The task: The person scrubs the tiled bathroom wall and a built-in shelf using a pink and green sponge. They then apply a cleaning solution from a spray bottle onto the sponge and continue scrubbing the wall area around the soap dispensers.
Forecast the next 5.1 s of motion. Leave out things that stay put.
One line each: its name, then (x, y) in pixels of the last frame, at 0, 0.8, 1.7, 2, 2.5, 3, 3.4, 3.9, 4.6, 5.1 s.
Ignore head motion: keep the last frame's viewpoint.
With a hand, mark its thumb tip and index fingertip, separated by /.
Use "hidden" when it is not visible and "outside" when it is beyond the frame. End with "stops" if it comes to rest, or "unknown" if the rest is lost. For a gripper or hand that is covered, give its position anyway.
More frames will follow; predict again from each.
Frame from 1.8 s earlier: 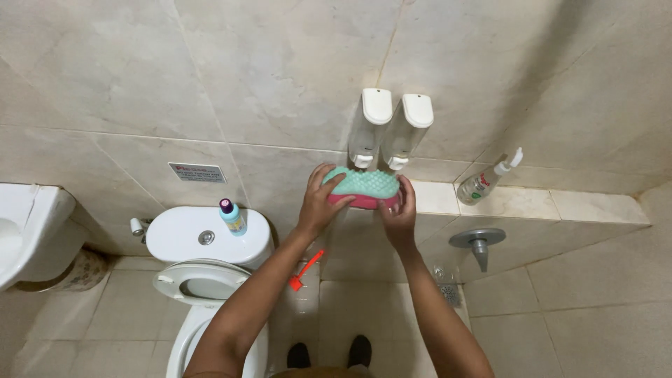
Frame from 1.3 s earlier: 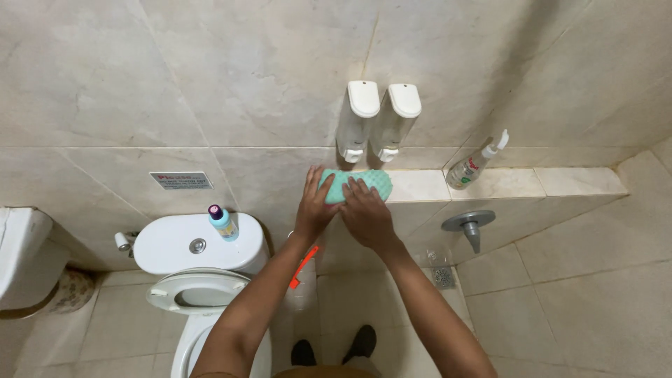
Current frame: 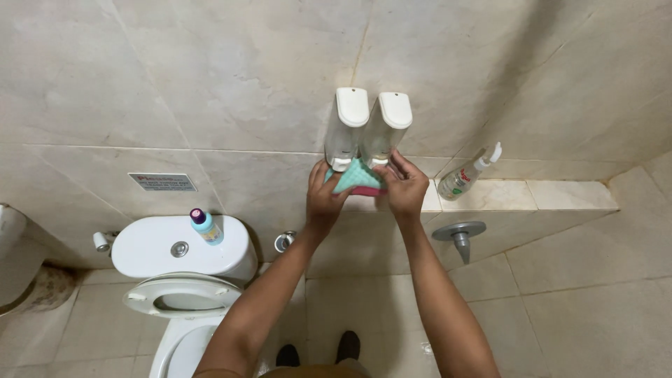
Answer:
pink and green sponge: (356, 178) (353, 180) (359, 180) (361, 182) (356, 193) (354, 197) (356, 199) (351, 202) (394, 166) (388, 148)
left hand: (353, 188)/(344, 170) (350, 190)/(341, 167) (350, 192)/(341, 172) (348, 199)/(342, 178) (341, 211)/(336, 191) (341, 213)/(335, 197) (342, 215)/(336, 200) (340, 216)/(335, 202) (379, 176)/(366, 153) (353, 173)/(356, 150)
right hand: (381, 167)/(392, 148) (376, 167)/(388, 149) (376, 166)/(392, 150) (347, 209)/(366, 180) (331, 227)/(344, 195) (347, 238)/(350, 207) (342, 244)/(349, 210) (368, 240)/(372, 212) (389, 182)/(440, 167) (392, 168)/(439, 147)

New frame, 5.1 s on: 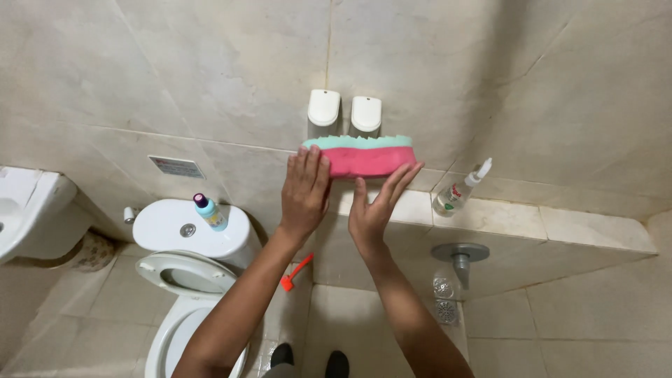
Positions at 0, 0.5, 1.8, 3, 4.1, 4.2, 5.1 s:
pink and green sponge: (358, 156) (336, 160) (354, 146) (314, 91) (297, 116) (296, 126) (299, 120)
left hand: (327, 179)/(325, 156) (308, 179)/(318, 155) (338, 175)/(353, 147) (298, 104)/(294, 82) (281, 144)/(275, 124) (282, 158)/(276, 139) (298, 165)/(288, 146)
right hand: (359, 178)/(408, 160) (330, 176)/(368, 154) (373, 160)/(402, 134) (313, 102)/(314, 77) (283, 134)/(276, 119) (280, 144)/(277, 128) (284, 157)/(282, 133)

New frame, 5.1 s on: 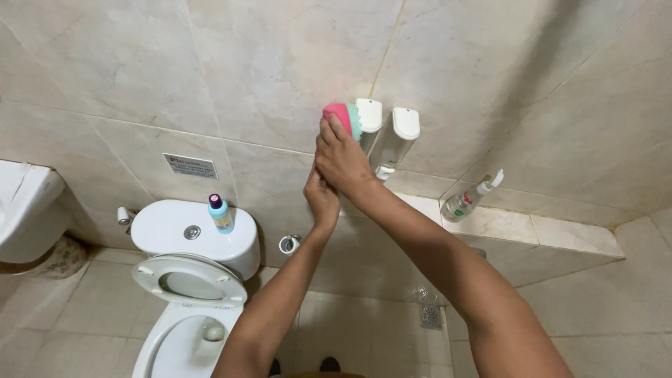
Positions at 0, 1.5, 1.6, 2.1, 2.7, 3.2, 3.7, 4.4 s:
pink and green sponge: (340, 130) (414, 132) (421, 130) (413, 166) (375, 113) (358, 125) (432, 125) (369, 167)
left hand: (330, 172)/(322, 153) (435, 161)/(426, 156) (436, 162)/(430, 152) (426, 201)/(419, 194) (353, 132)/(358, 112) (345, 145)/(348, 128) (448, 157)/(445, 151) (361, 197)/(361, 179)
right hand: (325, 163)/(325, 140) (429, 168)/(420, 154) (432, 168)/(423, 153) (416, 201)/(412, 186) (377, 118)/(373, 108) (364, 132)/(364, 124) (444, 162)/(442, 156) (363, 198)/(367, 183)

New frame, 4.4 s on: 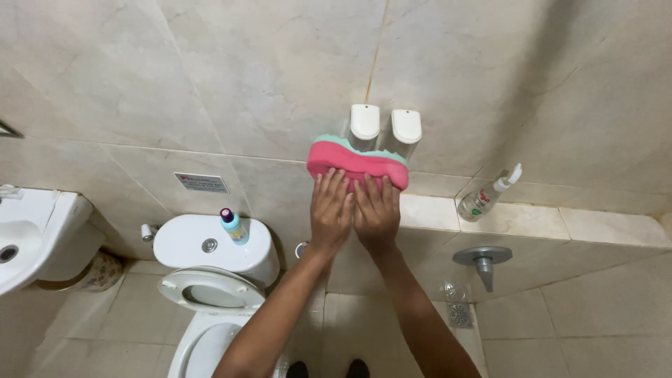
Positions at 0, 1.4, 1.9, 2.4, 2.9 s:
pink and green sponge: (358, 164) (392, 129) (389, 124) (384, 129) (381, 140)
left hand: (352, 195)/(350, 177) (387, 142)/(398, 106) (374, 133)/(382, 103) (388, 123)/(380, 108) (386, 148)/(377, 119)
right hand: (355, 195)/(357, 180) (367, 174)/(389, 142) (364, 171)/(376, 134) (345, 178)/(360, 147) (360, 183)/(386, 157)

